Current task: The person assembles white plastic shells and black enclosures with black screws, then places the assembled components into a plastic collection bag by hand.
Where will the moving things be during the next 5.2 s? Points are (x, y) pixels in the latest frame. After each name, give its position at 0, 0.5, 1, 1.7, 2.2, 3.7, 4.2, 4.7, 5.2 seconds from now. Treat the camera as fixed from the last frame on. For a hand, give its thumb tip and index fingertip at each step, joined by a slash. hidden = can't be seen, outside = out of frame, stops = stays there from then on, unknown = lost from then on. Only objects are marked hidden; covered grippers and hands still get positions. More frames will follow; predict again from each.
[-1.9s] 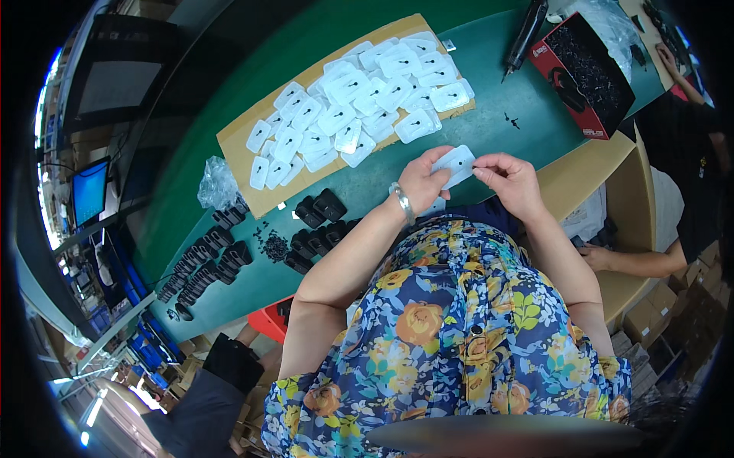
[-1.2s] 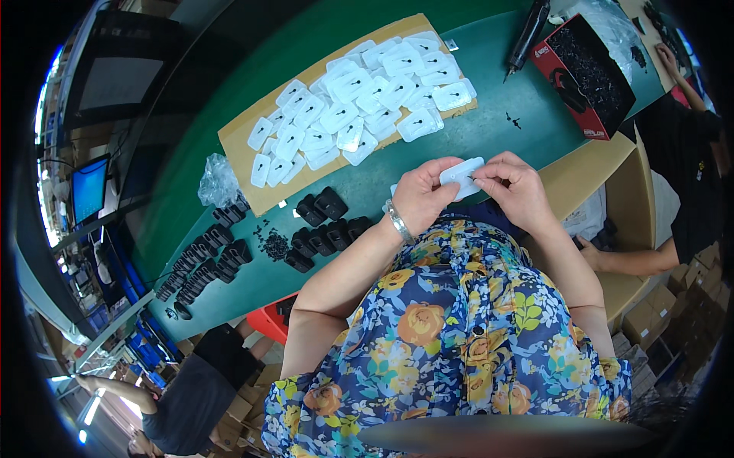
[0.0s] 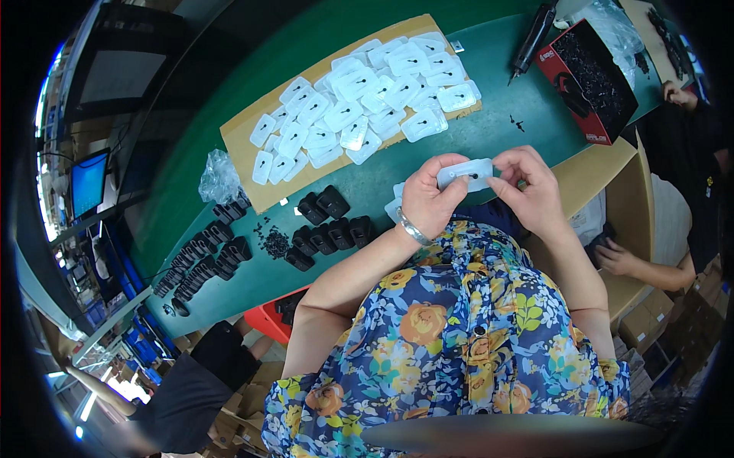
white plastic shell: (466, 175) (458, 176) (426, 77) (445, 73) stops
white plastic shell: hidden hidden (411, 199) (416, 194) (438, 165) (460, 173) stops
small black screw: (473, 176) (468, 179) (426, 75) (446, 73) hidden hidden hidden hidden hidden
left hand: (471, 179)/(471, 165) (466, 181)/(465, 167) (400, 138)/(392, 123) (418, 198)/(417, 186) (445, 173)/(440, 152) (466, 177)/(463, 158) (465, 181)/(462, 164) (472, 178)/(465, 163) (464, 176)/(459, 162)
right hand: (500, 178)/(501, 166) (483, 185)/(481, 175) (444, 78)/(443, 72) (534, 92)/(532, 86) (532, 118)/(533, 116) (485, 180)/(487, 178) (486, 183)/(488, 185) (489, 181)/(493, 184) (486, 178)/(490, 167)

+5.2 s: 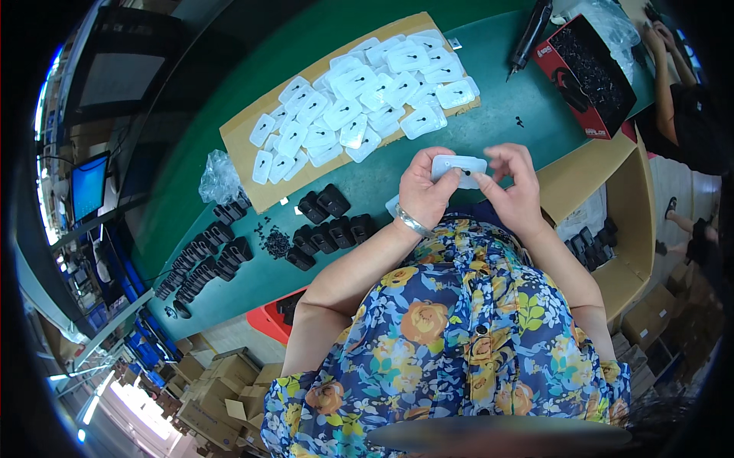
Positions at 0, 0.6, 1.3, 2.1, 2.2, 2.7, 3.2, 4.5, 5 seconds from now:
white plastic shell: (459, 171) (437, 158) (461, 91) (448, 94) stops
white plastic shell: (436, 200) (436, 200) (437, 198) (446, 162) (448, 164) (446, 157) (467, 165) (457, 163) (413, 134)
small black screw: (466, 173) (444, 159) (461, 89) (451, 92) (451, 92) (451, 92) (451, 92) (451, 92) hidden
small black screw: hidden hidden hidden hidden hidden hidden (478, 161) (462, 162) (420, 133)
left hand: (463, 172)/(458, 158) (444, 157)/(434, 146) (433, 209)/(433, 187) (448, 176)/(443, 153) (447, 177)/(443, 154) (454, 168)/(450, 157) (474, 179)/(470, 158) (461, 169)/(458, 156) (418, 143)/(410, 130)
right hand: (485, 174)/(489, 162) (464, 157)/(459, 144) (489, 98)/(492, 86) (535, 116)/(536, 112) (536, 117)/(537, 116) (515, 135)/(517, 134) (487, 164)/(488, 161) (480, 162)/(483, 154) (438, 130)/(434, 128)

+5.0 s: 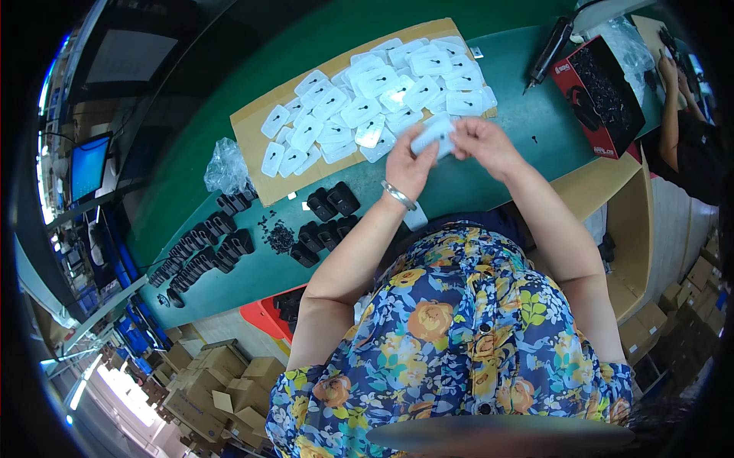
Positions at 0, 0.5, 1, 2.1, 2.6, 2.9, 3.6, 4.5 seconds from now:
white plastic shell: (434, 137) (423, 73) stops
white plastic shell: (415, 218) (415, 218) (443, 178) (470, 169) (479, 175) (478, 174) (471, 173) (474, 180)
small black screw: (442, 137) (429, 71) stops
small black screw: (534, 140) (534, 140) (534, 140) (486, 168) (484, 171) (481, 174) (475, 172) (480, 178)
left hand: (438, 147)/(430, 133) (412, 199)/(402, 180) (444, 191)/(443, 182) (470, 184)/(468, 172) (481, 192)/(479, 173) (480, 192)/(480, 173) (473, 181)/(470, 172) (475, 189)/(473, 175)
right hand: (458, 136)/(453, 134) (450, 76)/(454, 70) (551, 143)/(552, 140) (496, 169)/(490, 163) (492, 174)/(494, 171) (488, 176)/(493, 175) (484, 180)/(490, 175) (489, 183)/(493, 179)

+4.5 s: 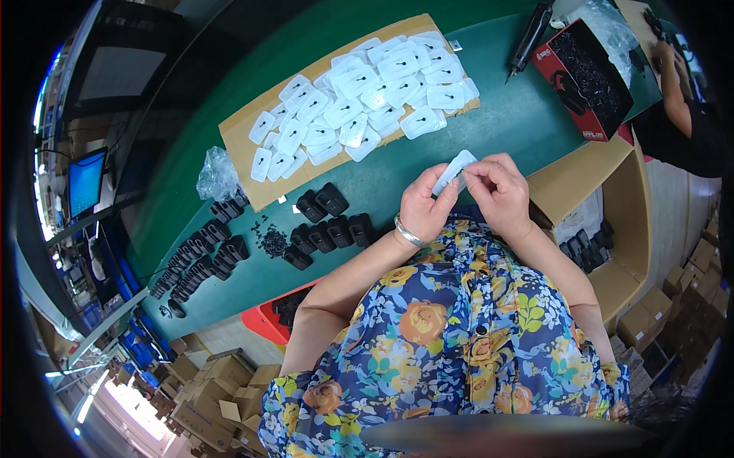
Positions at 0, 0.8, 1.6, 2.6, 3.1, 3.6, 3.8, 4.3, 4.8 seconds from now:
white plastic shell: (454, 173) (448, 173) (331, 107) hidden hidden hidden hidden hidden hidden
small black screw: (462, 171) (455, 174) (336, 104) hidden hidden hidden hidden hidden hidden
clear plastic bag: hidden hidden hidden (301, 224) (339, 179) (329, 202) (326, 195) (359, 168) (609, 226)
batch of white plastic shells: hidden hidden hidden (292, 216) (292, 216) (318, 179) (316, 174) (310, 128) (586, 180)
left hand: (461, 183)/(459, 169) (455, 181)/(455, 170) (334, 114)/(329, 102) (290, 234)/(288, 230) (366, 191)/(358, 172) (330, 187)/(299, 154) (325, 171)/(303, 144) (326, 132)/(314, 104) (582, 197)/(609, 175)
right hand: (475, 176)/(479, 171) (472, 175)/(475, 167) (387, 124)/(385, 121) (395, 206)/(393, 203) (379, 170)/(384, 154) (363, 219)/(366, 222) (363, 227)/(365, 236) (443, 220)/(438, 234) (639, 271)/(625, 281)

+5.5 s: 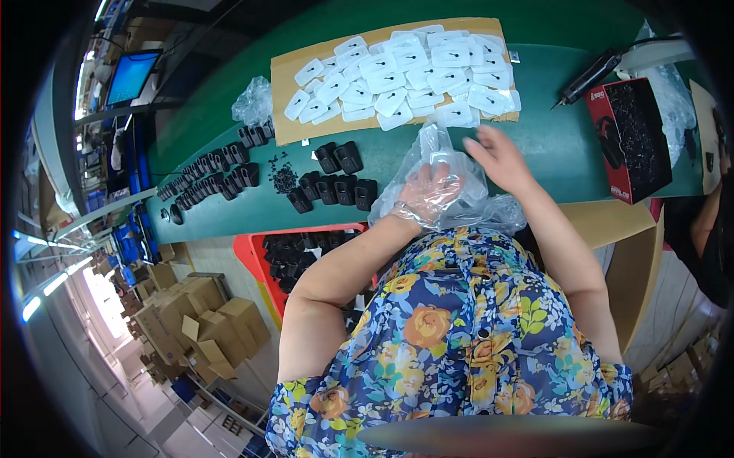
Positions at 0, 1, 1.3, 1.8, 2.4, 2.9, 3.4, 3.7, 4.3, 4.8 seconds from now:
clear plastic bag: (442, 189) (462, 184) (459, 183) (482, 175) (501, 171) (499, 174) (485, 163) (478, 161) (478, 118) (482, 121)
batch of white plastic shells: (442, 189) (457, 176) (456, 182) (482, 169) (496, 153) (496, 160) (481, 159) (470, 160) (475, 164) (499, 170)
left hand: (447, 197)/(463, 180) (425, 195)/(431, 188) (440, 153)/(434, 155) (454, 175)/(451, 177) (487, 170)/(479, 155) (473, 165)/(465, 161) (476, 157)/(468, 149) (459, 142)/(448, 134) (418, 98)/(405, 93) (399, 94)/(398, 91)
right hand: (479, 146)/(487, 136) (497, 131)/(488, 135) (497, 132)/(487, 138) (506, 223)/(504, 221) (501, 187)/(490, 177) (510, 202)/(504, 196) (529, 193)/(535, 177) (523, 186)/(526, 177) (547, 156)/(545, 144) (563, 127)/(555, 119)

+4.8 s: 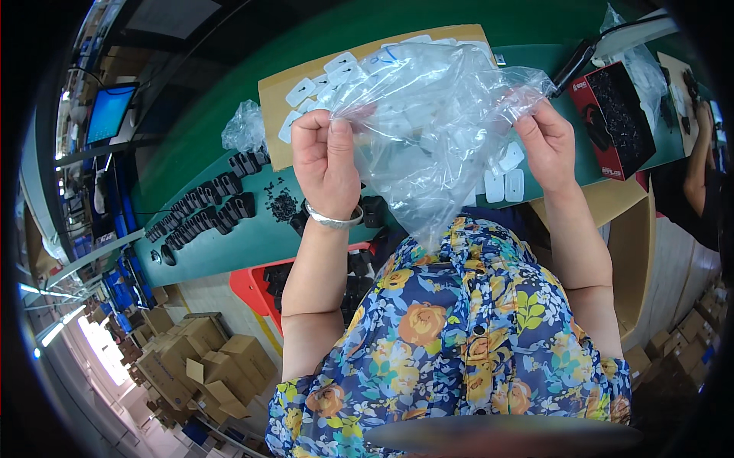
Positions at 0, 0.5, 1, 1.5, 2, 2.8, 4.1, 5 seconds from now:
clear plastic bag: (430, 128) (422, 158) (315, 214) (376, 211) (216, 239) (318, 258) (294, 263) (294, 263)
left hand: (343, 122)/(343, 119) (402, 155)/(391, 114) (347, 197)/(340, 159) (399, 237)/(377, 199) (250, 235)/(251, 230) (339, 276)/(324, 252) (226, 263)/(222, 265) (376, 194)/(372, 175)
right hand: (521, 114)/(512, 107) (465, 109)/(433, 103) (386, 235)/(387, 156) (398, 209)/(392, 194) (377, 228)/(374, 219) (381, 217)/(379, 215) (404, 210)/(400, 210) (485, 169)/(485, 164)

